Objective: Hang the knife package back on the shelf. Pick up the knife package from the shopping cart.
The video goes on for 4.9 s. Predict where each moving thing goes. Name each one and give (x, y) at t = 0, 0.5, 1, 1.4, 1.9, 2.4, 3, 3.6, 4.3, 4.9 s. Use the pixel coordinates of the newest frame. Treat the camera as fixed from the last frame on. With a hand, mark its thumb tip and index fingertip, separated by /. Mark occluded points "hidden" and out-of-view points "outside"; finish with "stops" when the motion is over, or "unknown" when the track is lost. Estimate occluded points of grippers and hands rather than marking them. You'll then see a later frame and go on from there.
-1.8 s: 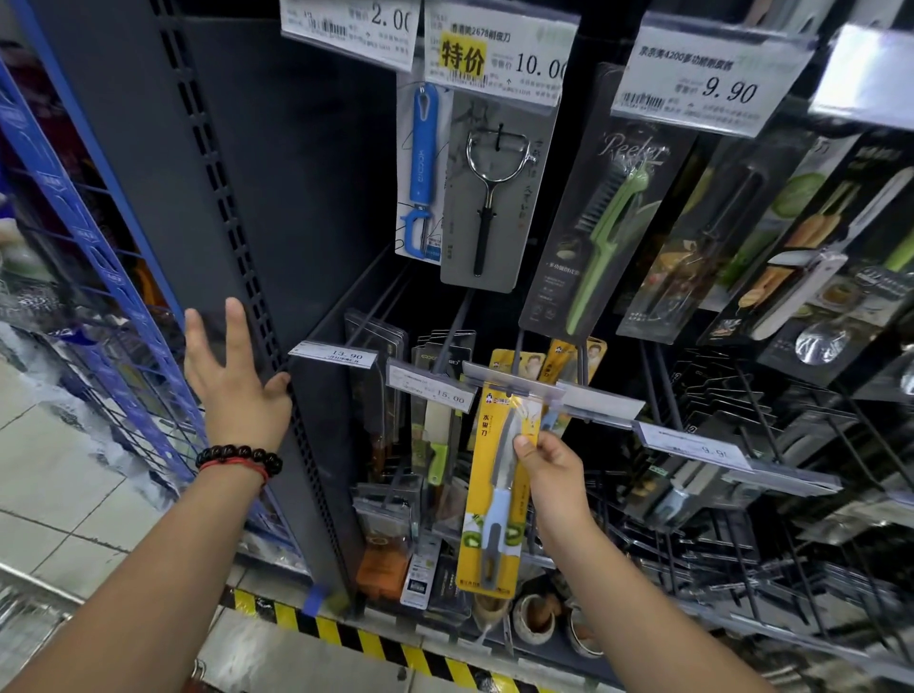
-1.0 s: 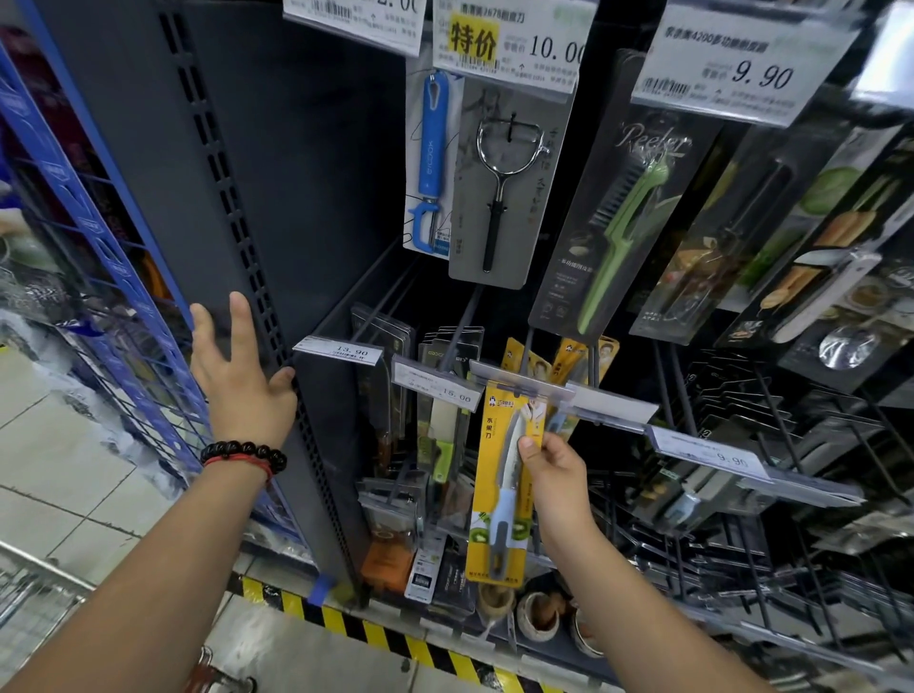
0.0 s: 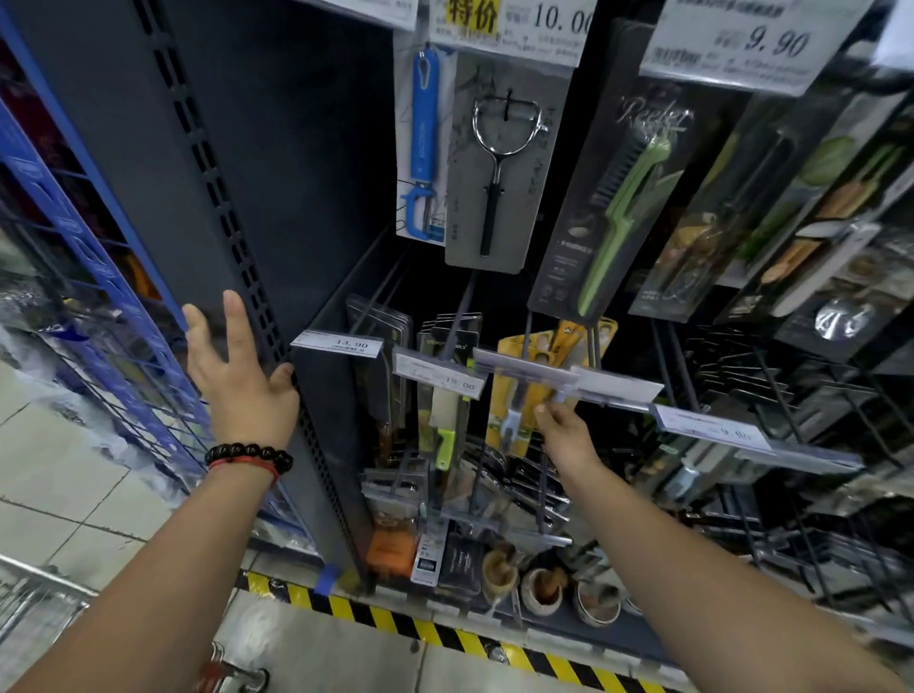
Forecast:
yellow fruit knife package: hidden (57, 688) (57, 688) (57, 688) (57, 688) (57, 688) (57, 688) outside outside outside
left hand: (277, 364)/(225, 292) (406, 550)/(403, 520) outside outside unknown
right hand: (538, 406)/(534, 406) (531, 551)/(519, 551) outside outside outside outside outside outside outside outside

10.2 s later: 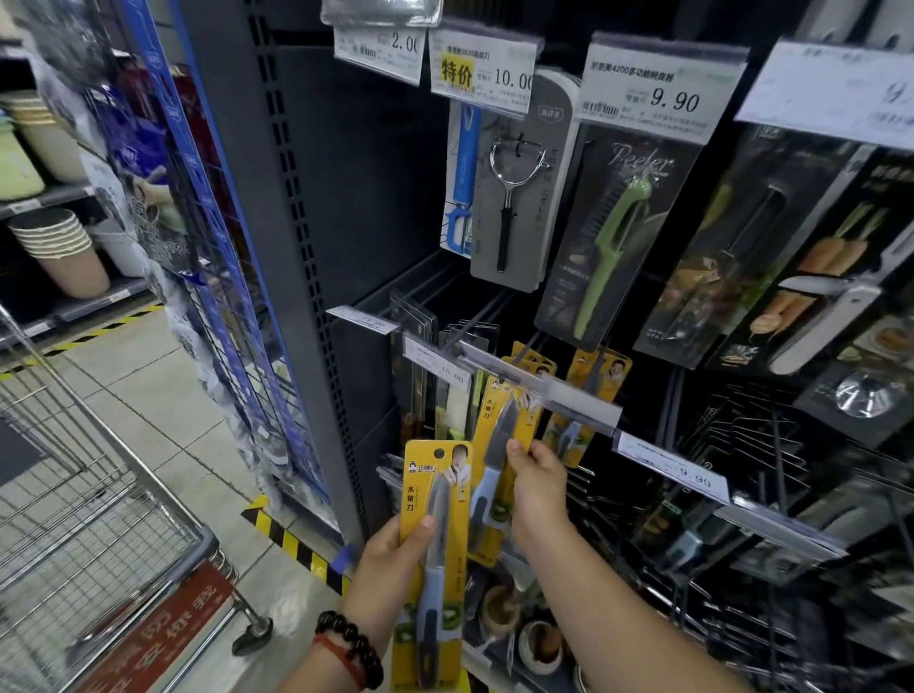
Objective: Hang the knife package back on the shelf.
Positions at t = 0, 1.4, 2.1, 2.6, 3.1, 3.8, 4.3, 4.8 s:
yellow fruit knife package: (497, 469) (525, 370) (525, 370) (525, 370) (525, 370) hidden hidden hidden
yellow fruit knife package: (433, 563) (495, 520) (498, 461) (505, 455) (516, 433) (504, 426) stops
left hand: (430, 509)/(445, 516) (501, 473)/(495, 484) (467, 364)/(461, 344) (467, 369)/(464, 346) (464, 374)/(462, 341) (406, 534)/(420, 513) outside outside
right hand: (509, 441)/(503, 437) (517, 480)/(505, 469) (517, 427)/(513, 422) (523, 419)/(527, 414) (536, 419)/(534, 424) (465, 549)/(460, 545) outside outside

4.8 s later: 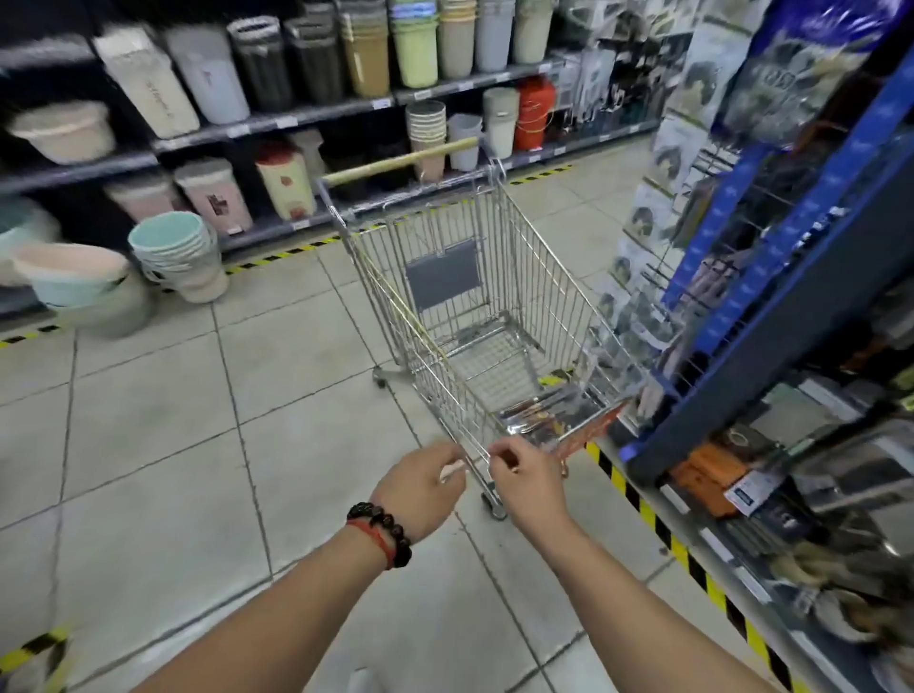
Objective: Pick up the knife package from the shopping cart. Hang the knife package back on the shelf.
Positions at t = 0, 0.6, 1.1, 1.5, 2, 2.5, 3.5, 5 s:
gray serrated knife package: (536, 410) (536, 410) (536, 410) (536, 410) (536, 410) (536, 403) (523, 375) (372, 536)
gray serrated knife package: (550, 424) (550, 424) (550, 424) (550, 424) (550, 424) (549, 417) (543, 402) outside
left hand: (461, 466)/(468, 454) (417, 370)/(430, 369) (426, 275)/(441, 272) (464, 259)/(475, 264) (510, 318)/(519, 325) (532, 393)/(532, 394) (536, 366)/(529, 374) (341, 514)/(347, 526)
right hand: (495, 463)/(486, 459) (440, 389)/(429, 380) (451, 290)/(447, 283) (473, 286)/(468, 274) (527, 357)/(529, 353) (556, 411)/(561, 426) (541, 381)/(552, 398) outside

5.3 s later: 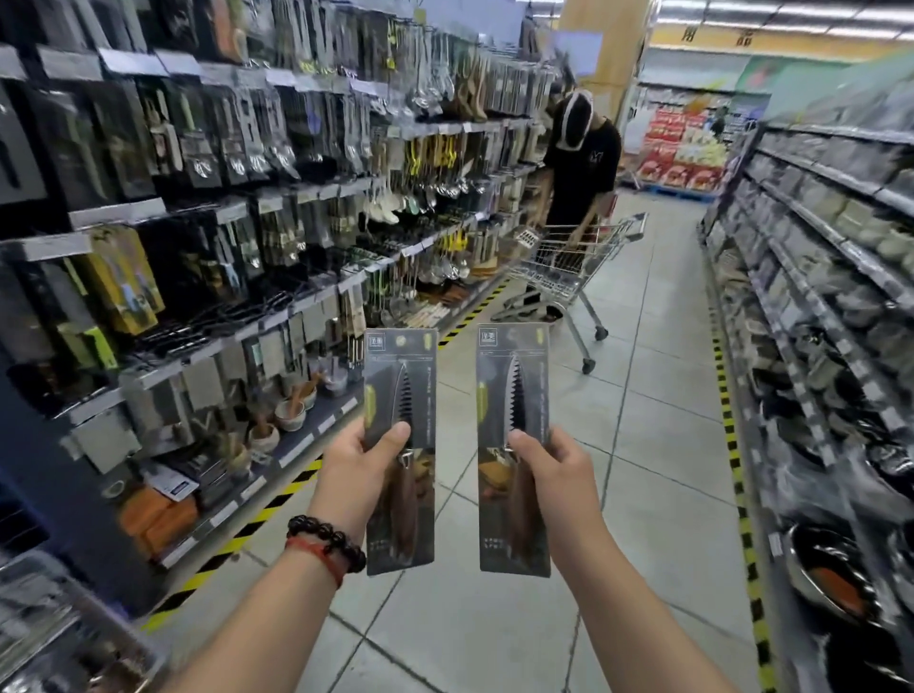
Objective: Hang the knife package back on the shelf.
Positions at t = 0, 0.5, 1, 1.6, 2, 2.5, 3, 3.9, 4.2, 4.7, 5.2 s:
gray serrated knife package: (400, 450) (416, 344) (360, 284) (254, 276) (225, 269) (210, 271) (197, 289) (207, 278) (214, 278) (218, 271) (207, 271)
gray serrated knife package: (513, 449) (489, 314) (415, 251) (289, 244) (252, 231) (222, 230) (211, 236) (178, 218) (173, 187) stops
left hand: (403, 424)/(406, 410) (416, 322)/(415, 318) (362, 255)/(348, 271) (247, 241)/(235, 271) (217, 242)/(213, 262) (205, 250)/(204, 262) (187, 256)/(172, 292) (201, 264)/(204, 266) (208, 259)/(210, 259) (189, 230)/(159, 212) (156, 228)/(130, 206)
right hand: (511, 432)/(506, 433) (490, 321)/(487, 323) (406, 260)/(404, 264) (281, 241)/(284, 247) (240, 229)/(244, 249) (209, 232)/(213, 255) (206, 243)/(210, 269) (187, 251)/(188, 264) (211, 250)/(201, 261) (207, 246)/(203, 251) (197, 242)/(194, 247)

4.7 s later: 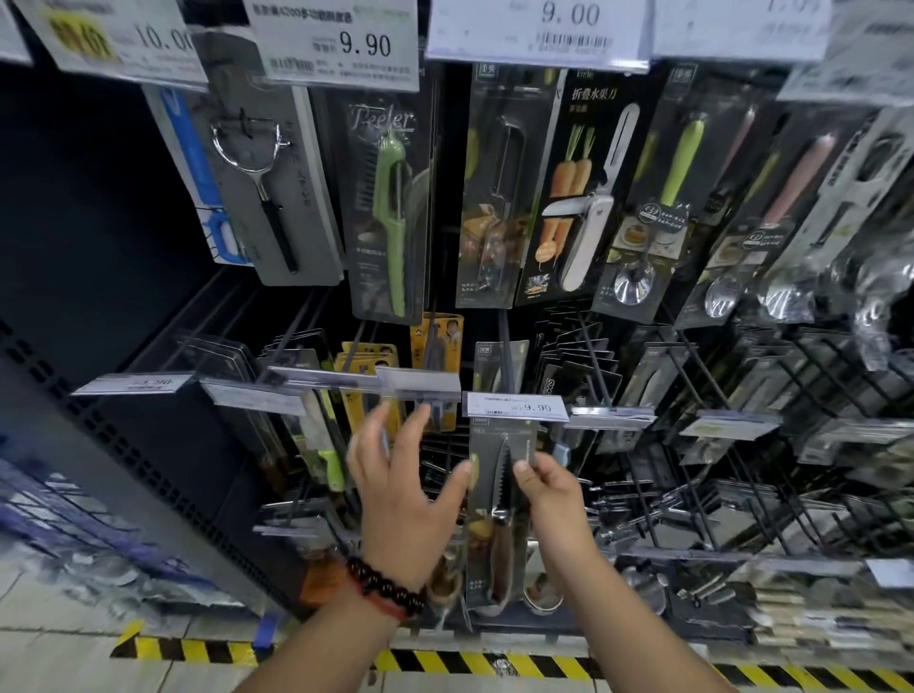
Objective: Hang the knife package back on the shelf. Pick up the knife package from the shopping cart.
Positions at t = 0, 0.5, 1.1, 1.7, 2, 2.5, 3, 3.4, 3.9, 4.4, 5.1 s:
gray serrated knife package: (498, 512) (497, 475) (499, 485) (510, 487) (504, 474) (495, 401) (496, 398) (496, 398) hidden hidden hidden
left hand: (469, 459)/(430, 407) (435, 405)/(417, 352) (436, 401)/(414, 356) (436, 400)/(412, 357) (436, 399)/(413, 358) (433, 402)/(412, 358) (390, 483)/(379, 454) (207, 668)/(194, 624) unknown
right hand: (512, 461)/(499, 463) (511, 430)/(508, 423) (513, 444)/(508, 455) (525, 439)/(515, 451) (523, 435)/(513, 450) (512, 396)/(501, 403) (479, 462)/(469, 460) (243, 612)/(236, 602) outside outside outside

